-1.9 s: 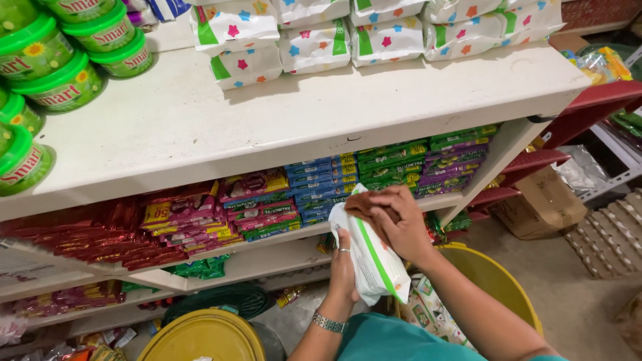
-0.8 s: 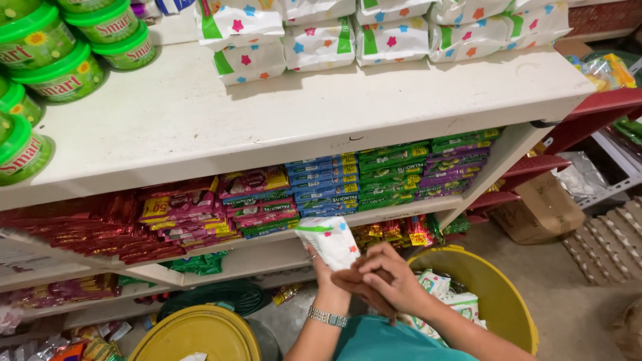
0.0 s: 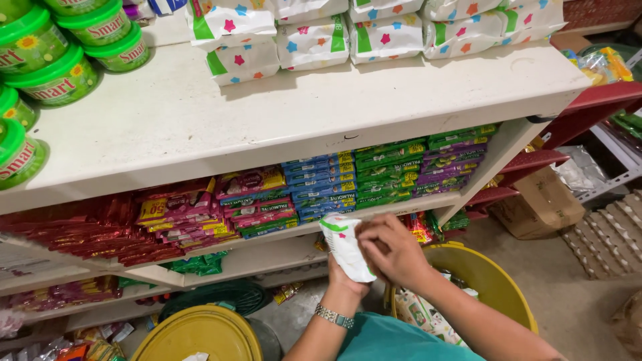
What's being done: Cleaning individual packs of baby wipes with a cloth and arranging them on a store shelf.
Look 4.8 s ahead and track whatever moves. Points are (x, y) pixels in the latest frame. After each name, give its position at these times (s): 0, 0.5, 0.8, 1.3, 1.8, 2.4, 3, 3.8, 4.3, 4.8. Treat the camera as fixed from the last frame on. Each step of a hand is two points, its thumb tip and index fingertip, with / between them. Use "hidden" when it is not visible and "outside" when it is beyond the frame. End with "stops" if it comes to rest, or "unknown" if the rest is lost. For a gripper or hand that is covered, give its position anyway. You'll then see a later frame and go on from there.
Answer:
brown cleaning cloth: (373, 251) (369, 260) (373, 234) (383, 267) (377, 258) (371, 248) (369, 261) (383, 287) (374, 271) (369, 258)
white baby wipes pack with stars: (347, 247) (349, 245) (362, 255) (357, 251) (391, 254) (361, 253) (340, 242) (341, 244) (327, 251) (147, 58)
left hand: (322, 241)/(346, 229) (326, 239)/(353, 230) (333, 244)/(361, 235) (338, 239)/(370, 236) (378, 246)/(358, 216) (379, 258)/(351, 234) (322, 236)/(321, 227) (312, 233)/(319, 221) (340, 287)/(264, 235) (164, 113)/(65, 1)
right hand: (362, 242)/(359, 239) (361, 247)/(358, 244) (370, 216)/(371, 211) (388, 258)/(392, 249) (401, 223)/(398, 213) (378, 245)/(373, 229) (376, 261)/(374, 231) (380, 258)/(369, 222) (363, 234)/(354, 218) (375, 244)/(368, 222)

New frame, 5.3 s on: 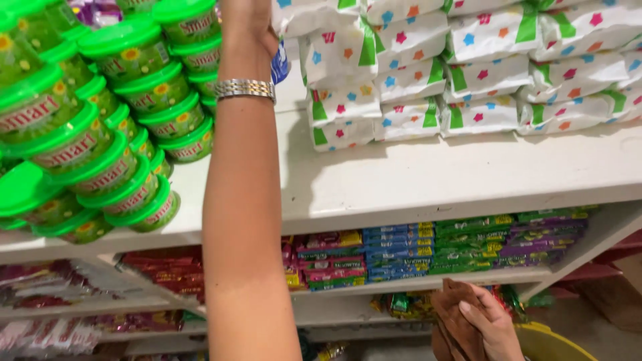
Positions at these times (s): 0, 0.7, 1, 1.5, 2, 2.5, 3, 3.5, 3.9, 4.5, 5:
brown cleaning cloth: (456, 321) (459, 316) outside outside outside outside outside outside (521, 335) (467, 347) (460, 278)
white baby wipes pack with stars: (313, 12) outside (339, 17) hidden hidden hidden hidden hidden hidden hidden hidden
white baby wipes pack with stars: hidden hidden hidden outside outside outside outside (514, 324) (473, 358) (454, 307) (459, 340)
left hand: (277, 0)/outside outside (285, 22)/(291, 16) outside/(526, 349) outside outside outside (440, 315)/(469, 316) (439, 329)/(455, 327) (408, 296)/(437, 288) (425, 299)/(460, 294)
right hand: (464, 308)/(458, 288) (463, 312)/(458, 297) (514, 342)/(506, 327) outside outside outside outside outside (529, 314)/(523, 286) outside/(475, 349) (466, 293)/(463, 279)

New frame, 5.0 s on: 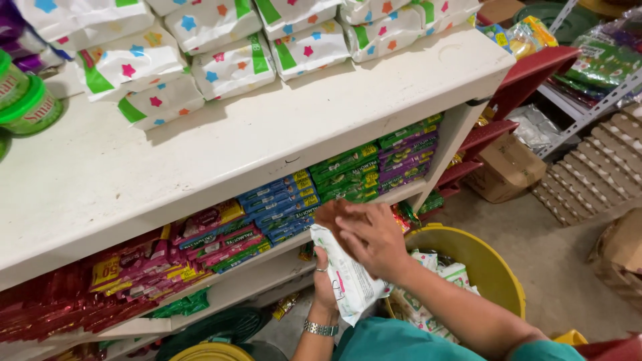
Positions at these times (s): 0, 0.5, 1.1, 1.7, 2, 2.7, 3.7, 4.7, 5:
brown cleaning cloth: (336, 221) (344, 248) (397, 261) (400, 260) (381, 232) (366, 247) (392, 246) (412, 270) (404, 274)
white baby wipes pack with stars: (347, 276) (344, 263) (355, 245) (366, 246) (366, 233) (366, 225) (357, 229) (378, 229) (365, 224)
left hand: (320, 246)/(352, 230) (318, 246)/(347, 231) (329, 231)/(328, 202) (341, 221)/(350, 232) (352, 224)/(354, 233) (340, 220)/(345, 230) (321, 216)/(328, 224) (337, 209)/(339, 213) (371, 244)/(325, 217)
right hand: (344, 233)/(339, 220) (351, 264)/(355, 262) (371, 247)/(368, 227) (379, 255)/(382, 225) (381, 251)/(377, 234) (373, 265)/(363, 240) (386, 249)/(392, 237) (415, 241)/(402, 227) (407, 245)/(400, 232)

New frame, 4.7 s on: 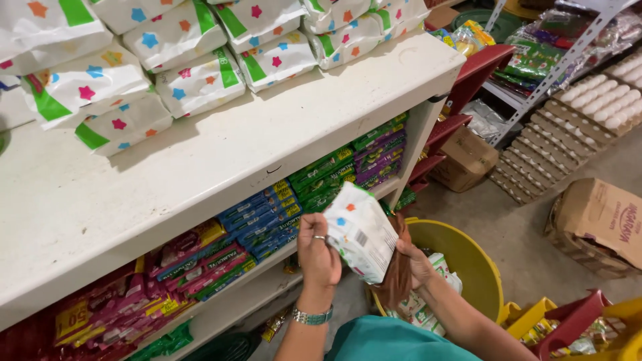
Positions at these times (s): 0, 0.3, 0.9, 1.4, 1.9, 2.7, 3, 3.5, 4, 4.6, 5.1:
brown cleaning cloth: (396, 269) (389, 274) (359, 268) (349, 268) (370, 211) (365, 241) (340, 268) (341, 237) (355, 268) (371, 242) (352, 286)
white baby wipes pack with stars: (360, 233) (347, 229) (336, 251) (338, 257) (357, 260) (333, 249) (337, 251) (342, 262) (327, 238) (333, 239) (337, 240)
left hand: (317, 219)/(320, 222) (356, 248)/(307, 228) (316, 243)/(321, 234) (310, 247)/(324, 237) (321, 247)/(349, 235) (310, 257)/(329, 242) (316, 264)/(336, 255) (319, 269)/(332, 246) (316, 257)/(322, 239) (317, 244)/(329, 231) (326, 249)/(338, 239)
right hand: (395, 240)/(381, 229) (388, 245)/(380, 234) (378, 273)/(352, 259) (366, 276)/(349, 260) (368, 217)/(364, 213) (368, 254)/(359, 246) (348, 283)/(337, 266) (347, 252)/(343, 233) (362, 286)/(351, 270) (384, 255)/(373, 243) (366, 297)/(352, 284)

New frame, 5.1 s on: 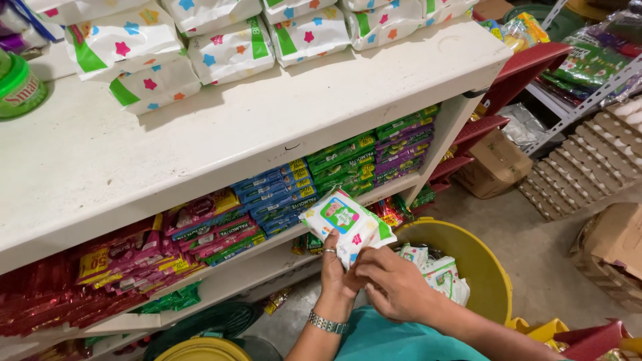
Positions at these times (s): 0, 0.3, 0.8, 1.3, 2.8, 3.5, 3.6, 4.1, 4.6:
brown cleaning cloth: (356, 275) (373, 247) (380, 235) (368, 259) (353, 231) (359, 229) (382, 228) (359, 247) (356, 248)
white baby wipes pack with stars: (347, 227) (341, 226) (340, 225) (347, 241) (365, 236) (357, 250) (358, 250) (349, 265) (337, 258)
left hand: (335, 234)/(349, 226) (339, 235)/(338, 221) (334, 234)/(342, 222) (357, 267)/(331, 231) (345, 235)/(361, 221) (337, 234)/(354, 216) (336, 235)/(353, 221) (339, 243)/(349, 250) (323, 247)/(332, 241)
right hand: (369, 287)/(356, 272) (384, 255)/(376, 240) (393, 242)/(383, 228) (381, 273)/(370, 262) (363, 238)/(359, 231) (370, 234)/(364, 227) (380, 219)/(374, 209) (357, 249)/(351, 240) (354, 243)/(354, 242)

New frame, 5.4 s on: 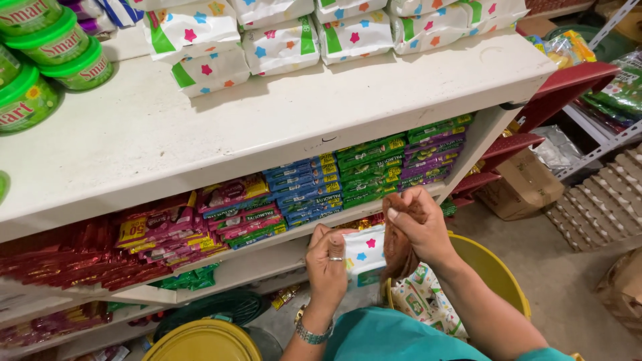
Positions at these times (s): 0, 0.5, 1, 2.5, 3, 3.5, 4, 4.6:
brown cleaning cloth: (399, 244) (410, 234) (373, 251) (343, 254) (363, 275) (424, 272) (326, 189) (278, 185)
white baby wipes pack with stars: (364, 253) (352, 251) (357, 257) (323, 239) (319, 252) (363, 213) (273, 128) (220, 102)
left hand: (340, 234)/(358, 234) (326, 242)/(321, 223) (329, 240)/(350, 227) (295, 241)/(321, 224) (283, 250)/(302, 234) (382, 293)/(301, 195) (274, 222)/(242, 143) (236, 146)/(186, 113)
right hand: (393, 216)/(405, 208) (408, 205)/(401, 198) (373, 245)/(363, 234) (347, 267)/(340, 255) (373, 268)/(346, 249) (420, 254)/(435, 238) (332, 164)/(323, 136) (277, 156)/(254, 113)

